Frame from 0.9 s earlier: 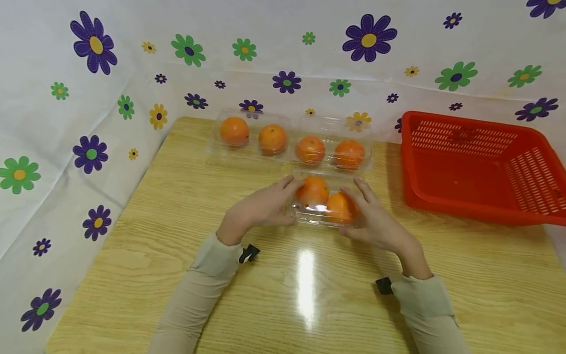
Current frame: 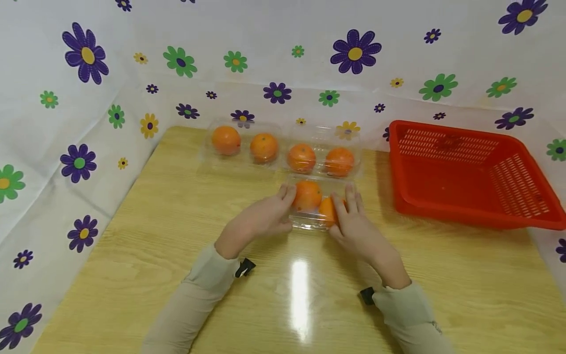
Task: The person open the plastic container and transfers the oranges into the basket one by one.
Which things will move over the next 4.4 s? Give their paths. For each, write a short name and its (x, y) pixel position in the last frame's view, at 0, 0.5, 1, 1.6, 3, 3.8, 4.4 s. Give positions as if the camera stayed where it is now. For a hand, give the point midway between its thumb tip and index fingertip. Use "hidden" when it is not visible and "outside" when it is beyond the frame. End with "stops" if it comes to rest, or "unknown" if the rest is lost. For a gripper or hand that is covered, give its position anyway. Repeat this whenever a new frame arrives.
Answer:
right hand: (322, 207) (322, 206) (325, 205) (324, 206) (333, 206) (337, 207) (339, 204)

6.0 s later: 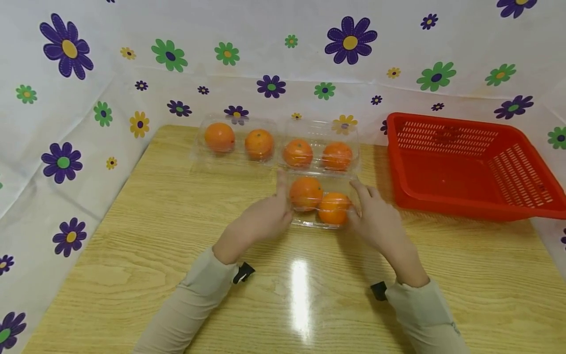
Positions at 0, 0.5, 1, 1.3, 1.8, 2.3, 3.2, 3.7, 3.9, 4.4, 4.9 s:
clear plastic clamshell container: (320, 201) (322, 199) (322, 195) (322, 191) (320, 185) stops
right hand: (337, 193) (342, 181) (345, 174) (345, 167) (344, 163) (340, 155) (339, 168) (339, 167) (339, 168) (341, 169) (342, 174)

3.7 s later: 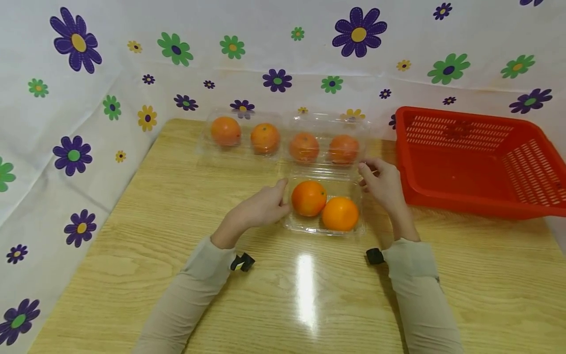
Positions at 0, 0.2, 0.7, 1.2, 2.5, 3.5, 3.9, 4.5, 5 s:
right hand: (346, 164) (346, 164) (347, 166) (348, 171) (350, 177) (338, 184) (337, 184) (298, 194) (295, 198)

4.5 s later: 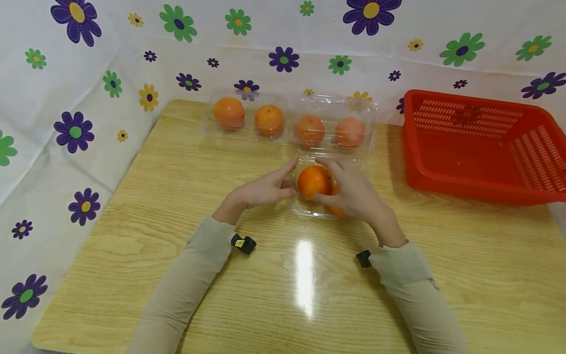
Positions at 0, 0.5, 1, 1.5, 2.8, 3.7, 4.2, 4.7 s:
orange: (314, 183) (313, 183) (313, 183) (314, 177) (405, 120) (450, 125) (430, 140) (431, 143)
right hand: (303, 179) (300, 182) (300, 182) (299, 178) (376, 131) (417, 130) (402, 142) (405, 143)

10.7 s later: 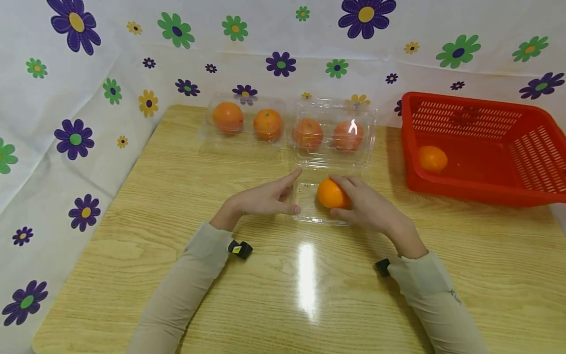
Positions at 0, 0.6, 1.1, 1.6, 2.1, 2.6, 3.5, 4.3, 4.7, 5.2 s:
orange: (333, 194) (332, 194) (328, 196) (329, 195) (330, 191) (356, 161) (445, 98) (453, 100) (443, 116) (431, 124)
right hand: (318, 194) (318, 191) (313, 192) (313, 194) (315, 191) (340, 164) (423, 102) (429, 105) (420, 117) (410, 125)

